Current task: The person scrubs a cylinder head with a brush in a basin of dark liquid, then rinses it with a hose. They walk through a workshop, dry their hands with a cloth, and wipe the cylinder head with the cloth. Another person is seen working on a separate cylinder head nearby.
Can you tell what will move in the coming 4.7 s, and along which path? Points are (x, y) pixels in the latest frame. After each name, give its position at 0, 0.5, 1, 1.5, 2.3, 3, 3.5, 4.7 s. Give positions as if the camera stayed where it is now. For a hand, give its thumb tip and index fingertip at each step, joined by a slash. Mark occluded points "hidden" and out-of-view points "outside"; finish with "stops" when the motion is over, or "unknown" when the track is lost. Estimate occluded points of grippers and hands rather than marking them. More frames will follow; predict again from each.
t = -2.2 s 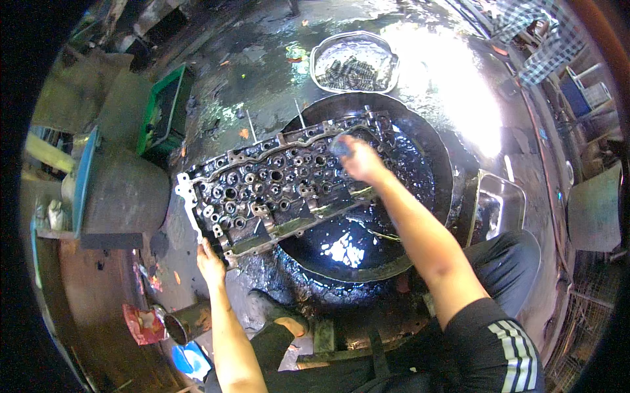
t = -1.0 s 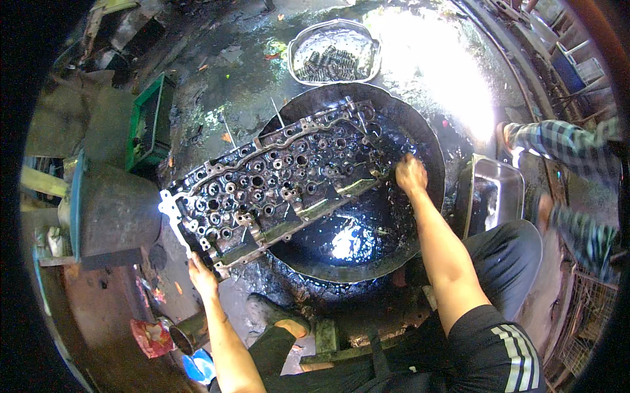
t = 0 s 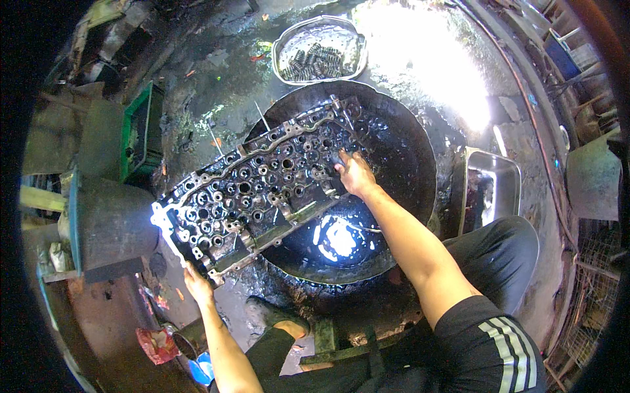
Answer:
small dark scrubbing brush: (345, 160) (337, 165) (358, 119) (383, 159) (373, 158) (376, 165) (371, 161) (378, 162)
right hand: (338, 165)/(344, 152) (342, 177)/(340, 157) (363, 135)/(362, 120) (391, 166)/(383, 154) (377, 165)/(374, 154) (386, 171)/(375, 162) (380, 169)/(372, 157) (377, 163)/(380, 162)

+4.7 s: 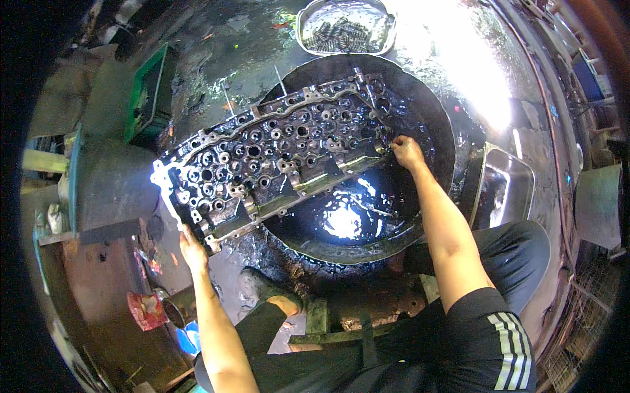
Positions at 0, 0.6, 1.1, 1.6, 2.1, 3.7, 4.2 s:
small dark scrubbing brush: (393, 144) (409, 139) (401, 132) (416, 135) (407, 147) (410, 160) (412, 164)
left hand: (186, 226)/(185, 226) (189, 225)/(188, 226) (189, 226)/(191, 228) (193, 221)/(194, 222) (187, 220)/(199, 216) stops
right hand: (392, 145)/(394, 144) (413, 144)/(411, 132) (399, 132)/(400, 138) (412, 136)/(420, 139) (404, 152)/(414, 140) (419, 153)/(416, 156) (412, 166)/(420, 159)

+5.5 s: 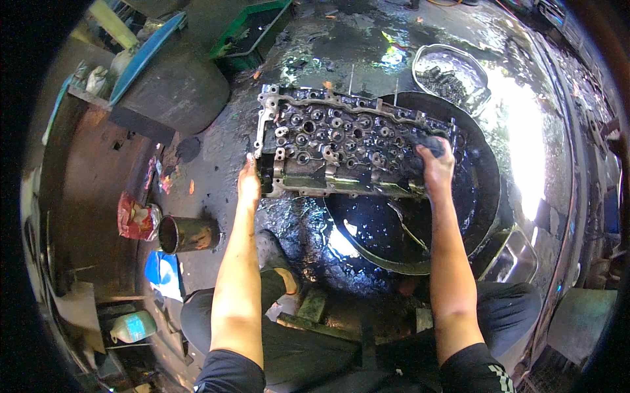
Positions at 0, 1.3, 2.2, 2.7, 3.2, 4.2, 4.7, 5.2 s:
metal cylinder head: (356, 144) (358, 149) (351, 146) (353, 149) (356, 153) (353, 173) (355, 166) (403, 160)
small dark scrubbing brush: (431, 146) (300, 124) (436, 172) (448, 222) (438, 231) (438, 231) (438, 231) hidden
left hand: (249, 155)/(261, 165) (248, 155)/(262, 162) (237, 156)/(251, 158) (235, 146)/(250, 153) (248, 121)/(259, 127) (246, 139)/(262, 151) (244, 156)/(261, 167) (265, 178)/(295, 190)
right hand: (420, 148)/(428, 141) (308, 139)/(304, 123) (437, 175)/(439, 167) (444, 220)/(448, 223) (434, 194)/(442, 193) (247, 149)/(274, 151) (249, 168)/(258, 171) (333, 213)/(346, 219)

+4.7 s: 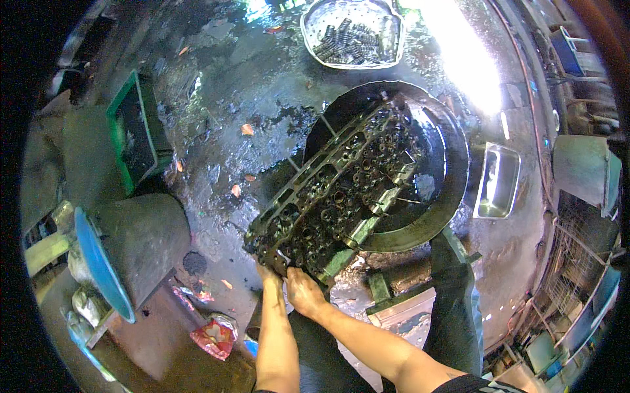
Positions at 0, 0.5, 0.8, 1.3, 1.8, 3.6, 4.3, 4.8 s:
metal cylinder head: (337, 195) (386, 207) (450, 209) (512, 167) (526, 153) (471, 114) (473, 122) (495, 118)
left hand: (253, 253)/(270, 246) (317, 297)/(334, 278) (383, 313)/(407, 285) (487, 237)/(479, 221) (513, 174)/(505, 167) (472, 121)/(464, 118) (479, 161)/(476, 194) (501, 128)/(498, 176)
right hand: (287, 282)/(291, 275) (383, 306)/(390, 300) (464, 289)/(468, 280) (531, 178)/(523, 174) (540, 131)/(527, 130) (607, 216)/(605, 214) unknown

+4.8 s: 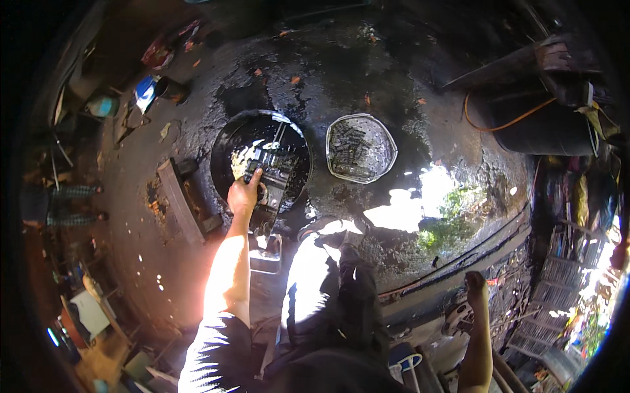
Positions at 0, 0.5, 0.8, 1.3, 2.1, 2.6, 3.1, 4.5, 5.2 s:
metal cylinder head: (270, 179) (274, 183) (272, 181) (274, 175) (295, 185) (304, 186) (311, 187) (328, 191) (332, 181)
left hand: (261, 171)/(246, 184) (263, 171)/(249, 185) (264, 171)/(251, 186) (266, 171)/(255, 190) (313, 193)/(305, 194) (330, 189)/(321, 191) (352, 201)/(345, 202) (407, 223)/(404, 222) (396, 215)/(393, 213)
right hand: (469, 278)/(468, 276) (459, 256)/(459, 255) (455, 238)/(455, 237) (397, 191)/(397, 187) (334, 170)/(327, 183) (363, 175)/(351, 186) (375, 177)/(362, 185) (351, 179)/(360, 173) (361, 184)/(371, 177)

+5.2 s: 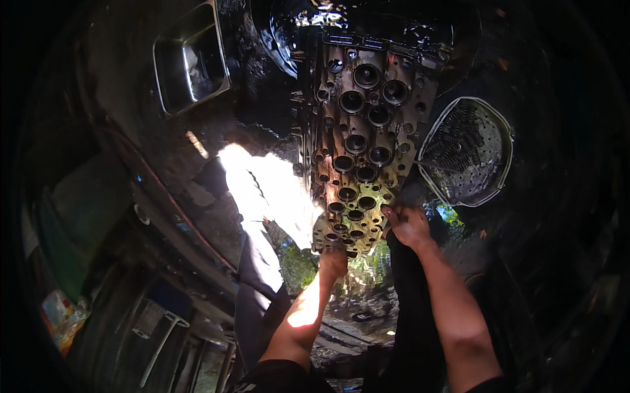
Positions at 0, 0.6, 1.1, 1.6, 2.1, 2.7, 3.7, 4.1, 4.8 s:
metal cylinder head: (364, 142) (378, 136) (369, 150) (359, 137) (362, 138) (352, 141) (327, 138) (324, 119) (328, 113)
left hand: (341, 258)/(340, 250) (345, 252)/(344, 248) (347, 258)/(341, 245) (222, 319)/(219, 316) (220, 322)/(220, 321) (191, 335)/(190, 333) (182, 334)/(183, 331) (204, 159)/(207, 159) (261, 36)/(249, 14)
right hand: (384, 210)/(396, 219) (387, 209)/(395, 211) (398, 179)/(410, 178) (360, 18)/(392, 19) (364, 26)/(398, 29) (352, 28)/(383, 24) (330, 30)/(357, 31) (322, 33)/(343, 37) (318, 39)/(340, 44)

